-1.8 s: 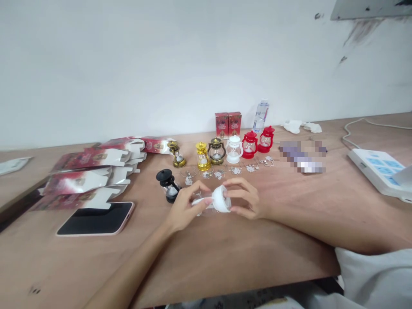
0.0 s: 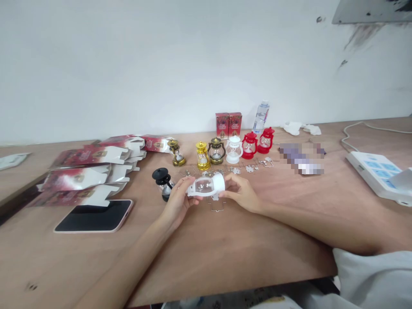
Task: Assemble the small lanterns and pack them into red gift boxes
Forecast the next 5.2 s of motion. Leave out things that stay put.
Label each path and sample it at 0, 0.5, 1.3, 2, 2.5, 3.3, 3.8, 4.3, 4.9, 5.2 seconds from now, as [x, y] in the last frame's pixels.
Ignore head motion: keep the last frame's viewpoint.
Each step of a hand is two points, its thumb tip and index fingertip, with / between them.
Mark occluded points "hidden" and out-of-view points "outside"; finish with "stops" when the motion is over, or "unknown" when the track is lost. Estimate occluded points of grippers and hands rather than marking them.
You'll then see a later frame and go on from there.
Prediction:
white mini lantern: [206, 186] [202, 183] [203, 182] [196, 172] [195, 170] [194, 172] stops
left hand: [195, 180]/[196, 180] [190, 178]/[194, 180] [190, 179]/[193, 179] [188, 178]/[186, 171] [185, 177]/[184, 171] [193, 180]/[184, 169] [194, 177]/[187, 176] stops
right hand: [217, 195]/[222, 187] [218, 189]/[216, 184] [218, 189]/[221, 186] [242, 192]/[234, 189] [291, 221]/[272, 211] [216, 183]/[210, 185] [217, 187]/[205, 188] [215, 189]/[211, 188] [219, 190]/[212, 193] [221, 189]/[209, 191]

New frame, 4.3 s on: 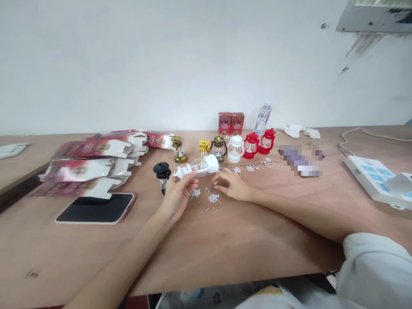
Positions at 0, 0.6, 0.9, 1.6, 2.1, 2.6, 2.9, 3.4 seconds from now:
white mini lantern: [197, 169] [197, 170] [197, 170] [197, 170] [197, 169] [204, 173] [205, 174] [210, 174]
left hand: [198, 173]/[189, 172] [198, 173]/[189, 172] [198, 174]/[190, 172] [198, 173]/[190, 172] [201, 172]/[190, 169] [208, 177]/[196, 171] [211, 173]/[198, 172] [219, 171]/[204, 168]
right hand: [215, 187]/[212, 185] [220, 187]/[213, 190] [222, 187]/[210, 188] [215, 192]/[205, 189] [214, 215]/[203, 194] [215, 212]/[215, 193] [216, 210]/[220, 189] [218, 209]/[219, 188]

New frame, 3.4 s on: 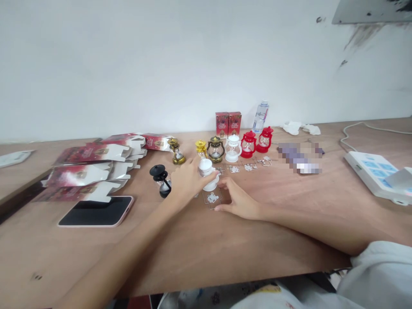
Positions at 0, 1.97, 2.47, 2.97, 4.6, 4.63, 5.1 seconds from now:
red gift box: [222, 124] [221, 123] [226, 107] [229, 193] [221, 195] [221, 195] [224, 195]
right hand: [215, 209]/[216, 189] [221, 122]/[217, 115] [237, 113]/[242, 100] [249, 187]/[243, 179] [252, 192]/[245, 202] [250, 192]/[244, 203] [247, 189]/[243, 193]

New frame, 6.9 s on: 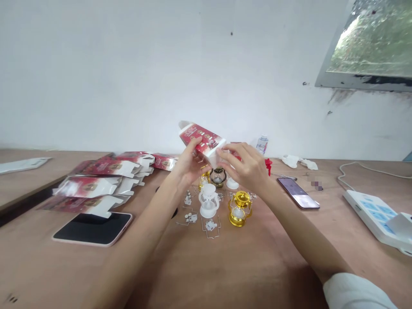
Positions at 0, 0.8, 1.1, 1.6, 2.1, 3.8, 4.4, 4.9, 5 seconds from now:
red gift box: [202, 141] [192, 137] [204, 142] [200, 138] [203, 137] [140, 138] [143, 153] [160, 152] [160, 152]
left hand: [204, 137]/[205, 144] [195, 131]/[197, 140] [202, 132]/[207, 143] [198, 131]/[207, 136] [203, 134]/[204, 137] [151, 138]/[129, 133] [152, 141]/[139, 149] [154, 142]/[142, 141] [156, 133]/[144, 132]
right hand: [222, 161]/[216, 154] [220, 162]/[214, 163] [221, 161]/[220, 140] [226, 163]/[217, 150] [218, 172]/[211, 151] [238, 189]/[231, 178] [246, 203]/[240, 203] [244, 203]/[234, 203] [240, 199]/[233, 199]

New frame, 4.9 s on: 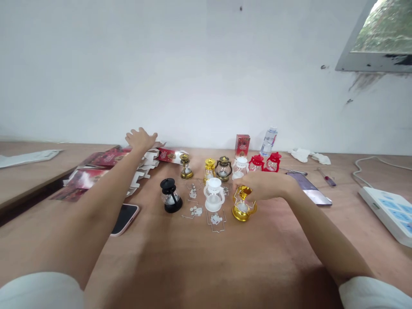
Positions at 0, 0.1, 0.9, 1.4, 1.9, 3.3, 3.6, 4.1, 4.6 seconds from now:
shiny gold mini lantern: [243, 203] [242, 202] [235, 219] [231, 222] [225, 224] [237, 232] [236, 236] [237, 242] [216, 220]
bent wire lantern handle: hidden hidden [256, 212] [247, 212] [240, 208] [252, 211] [252, 211] [259, 219] [251, 204]
left hand: [157, 134]/[145, 133] [159, 125]/[147, 123] [227, 226]/[229, 206] [222, 232]/[226, 215] [218, 235]/[228, 222] [228, 244]/[229, 227] [227, 246]/[233, 233] [230, 255]/[233, 236] [216, 231]/[202, 210]
right hand: [251, 198]/[240, 198] [246, 195]/[239, 193] [251, 208]/[247, 205] [254, 209]/[245, 206] [246, 212]/[247, 221] [258, 214]/[239, 206] [254, 215]/[242, 212] [253, 221]/[252, 219] [256, 199]/[250, 202]

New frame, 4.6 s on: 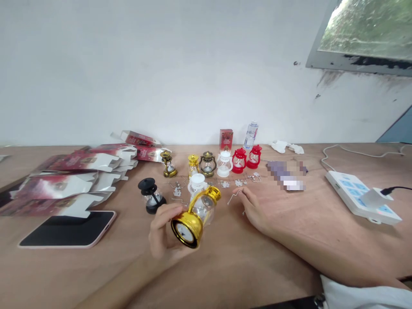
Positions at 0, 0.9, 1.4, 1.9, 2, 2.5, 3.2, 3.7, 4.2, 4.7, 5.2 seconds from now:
shiny gold mini lantern: [196, 216] [199, 225] [206, 234] [209, 241] [209, 241] [202, 224] [209, 233] [209, 235] [209, 232] [210, 230] [207, 224]
bent wire lantern handle: [234, 197] [221, 207] [224, 207] stops
small white battery cover: [185, 233] [199, 225] [215, 231] [211, 226] [210, 225] [207, 221] [218, 230] [221, 233] [220, 229] [220, 227] [227, 211]
left hand: [199, 227]/[183, 207] [198, 231]/[202, 209] [205, 240]/[216, 217] [213, 248]/[221, 226] [213, 248]/[222, 227] [204, 231]/[208, 208] [208, 241]/[218, 218] [215, 248]/[219, 220] [216, 245]/[217, 215] [215, 243]/[216, 213] [215, 236]/[213, 210]
right hand: [239, 191]/[234, 195] [225, 217]/[221, 220] [226, 231]/[217, 230] [225, 235]/[220, 237] [224, 233]/[221, 237] [229, 206]/[230, 210] [227, 233]/[224, 233] [226, 235]/[223, 232] [226, 237]/[222, 231] [227, 235]/[221, 232] [234, 217]/[229, 217]

